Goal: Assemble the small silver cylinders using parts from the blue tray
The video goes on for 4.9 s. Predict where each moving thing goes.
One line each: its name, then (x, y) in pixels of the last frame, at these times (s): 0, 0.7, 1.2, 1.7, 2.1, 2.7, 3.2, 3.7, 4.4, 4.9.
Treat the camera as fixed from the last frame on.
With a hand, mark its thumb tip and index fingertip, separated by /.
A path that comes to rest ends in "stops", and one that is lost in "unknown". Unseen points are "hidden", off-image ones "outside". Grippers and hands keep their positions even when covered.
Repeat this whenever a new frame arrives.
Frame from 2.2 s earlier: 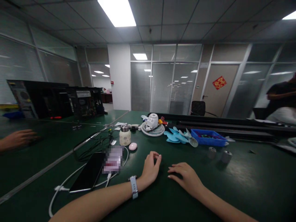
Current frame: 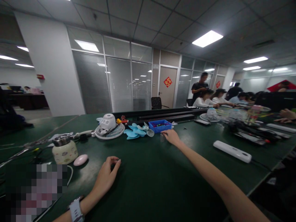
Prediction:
small silver cylinder: hidden (173, 135) (137, 164) (138, 163) (137, 165) stops
left hand: (120, 160)/(118, 160) (121, 161)/(118, 159) (125, 165)/(126, 162) (135, 181)/(140, 163) (138, 182)/(142, 163) (130, 174)/(134, 164) (129, 174)/(133, 166) (129, 174)/(133, 168) (127, 168)/(127, 159) (129, 173)/(124, 157)
right hand: (164, 133)/(161, 132) (170, 135)/(171, 131) (136, 170)/(133, 159) (137, 170)/(136, 152) (139, 173)/(134, 155) (136, 177)/(135, 153) (136, 176)/(134, 155) (137, 175)/(134, 157) (136, 177)/(134, 158) (135, 177)/(136, 154)

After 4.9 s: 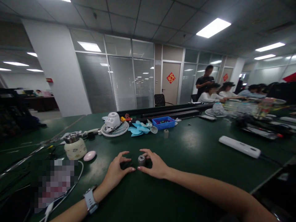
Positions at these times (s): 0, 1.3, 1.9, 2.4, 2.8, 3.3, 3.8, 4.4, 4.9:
small silver cylinder: (142, 161) (174, 133) stops
small silver cylinder: (166, 133) (166, 133) (166, 133) (166, 133) (166, 133) (161, 134) (136, 155) (135, 159) (164, 130)
left hand: (133, 168)/(128, 153) (126, 155)/(123, 153) (126, 156)/(123, 153) (126, 157)/(124, 155) (126, 157)/(124, 154) (126, 157)/(125, 154) (133, 158)/(130, 149) (131, 165)/(128, 155) (124, 155)/(123, 154)
right hand: (139, 171)/(140, 150) (127, 169)/(128, 164) (175, 129)/(174, 129) (175, 129)/(175, 130) (162, 134)/(162, 128) (159, 135)/(159, 129) (133, 168)/(131, 148) (135, 167)/(133, 152) (164, 133)/(163, 127)

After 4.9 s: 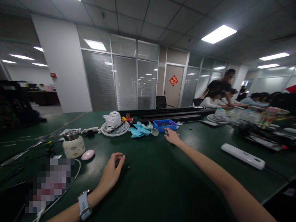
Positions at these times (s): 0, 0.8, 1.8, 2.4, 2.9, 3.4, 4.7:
small silver cylinder: (176, 137) (176, 137) (176, 137) (176, 133) (149, 148) (140, 157) (170, 136)
left hand: (124, 156)/(123, 155) (123, 155)/(122, 155) (125, 156)/(122, 155) (125, 156)/(122, 155) (128, 158)/(126, 155) (135, 157)/(135, 153) (131, 165)/(127, 159)
right hand: (166, 135)/(165, 129) (129, 170)/(128, 164) (167, 128)/(168, 129) (171, 133)/(173, 128) (146, 154)/(147, 138) (134, 167)/(134, 148) (164, 137)/(167, 131)

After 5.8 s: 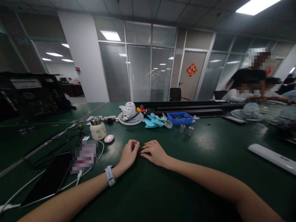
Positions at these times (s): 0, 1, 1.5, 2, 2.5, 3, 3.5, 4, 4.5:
small silver cylinder: (182, 129) (182, 129) (182, 129) (182, 129) (180, 128) (153, 146) (153, 147) (152, 148) (168, 135)
left hand: (139, 143)/(138, 143) (140, 145)/(139, 144) (140, 145)/(140, 144) (141, 145)/(140, 144) (141, 146)/(140, 144) (150, 148)/(147, 141) (150, 142)/(146, 137) (144, 151)/(141, 144) (145, 152)/(142, 145)
right hand: (141, 156)/(139, 154) (191, 127)/(190, 124) (191, 128)/(191, 125) (178, 128)/(181, 121) (176, 129)/(177, 123) (150, 153)/(147, 136) (149, 153)/(150, 139) (149, 154)/(149, 143) (164, 138)/(165, 132)

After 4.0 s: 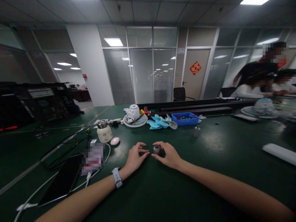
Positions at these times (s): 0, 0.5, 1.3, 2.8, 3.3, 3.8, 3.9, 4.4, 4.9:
small silver cylinder: (197, 131) (197, 131) hidden hidden hidden (198, 131) (199, 131) (169, 142) (162, 149)
small silver cylinder: (157, 150) (173, 137) (187, 131) stops
left hand: (149, 153)/(146, 146) (150, 154)/(147, 147) (147, 146)/(146, 146) (144, 145)/(143, 145) (144, 145)/(143, 146) (144, 146)/(143, 146) (144, 146)/(143, 146) (145, 147)/(145, 145) (157, 154)/(162, 147)
right hand: (154, 156)/(154, 145) (169, 140)/(169, 134) (183, 130)/(185, 125) (188, 126)/(184, 122) (188, 126)/(186, 124) (195, 131)/(198, 127) (195, 132)/(197, 128) (168, 146)/(167, 138) (160, 154)/(158, 143)

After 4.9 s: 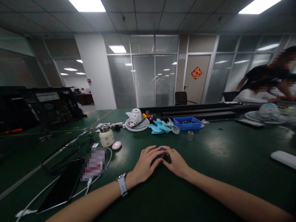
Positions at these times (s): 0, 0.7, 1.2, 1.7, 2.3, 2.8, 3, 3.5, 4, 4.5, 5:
small silver cylinder: (164, 155) (160, 155) (177, 146) (202, 137) stops
small silver cylinder: (190, 136) (190, 136) (190, 136) (190, 136) (190, 136) (190, 136) (190, 136) (190, 136) (192, 134) (163, 153) (164, 151)
left hand: (159, 160)/(164, 153) (153, 153)/(149, 147) (151, 155)/(148, 149) (147, 153)/(147, 151) (145, 152)/(146, 151) (145, 153)/(146, 151) (145, 152)/(146, 151) (145, 152)/(146, 151) (145, 152)/(146, 151) (151, 153)/(151, 149) (162, 152)/(161, 149)
right hand: (162, 160)/(160, 148) (159, 162)/(159, 149) (175, 149)/(175, 140) (200, 138)/(201, 133) (152, 161)/(151, 157) (195, 130)/(193, 130) (202, 132)/(201, 132) (198, 133)/(198, 130) (187, 135)/(189, 133) (161, 158)/(158, 147) (162, 160)/(160, 143)

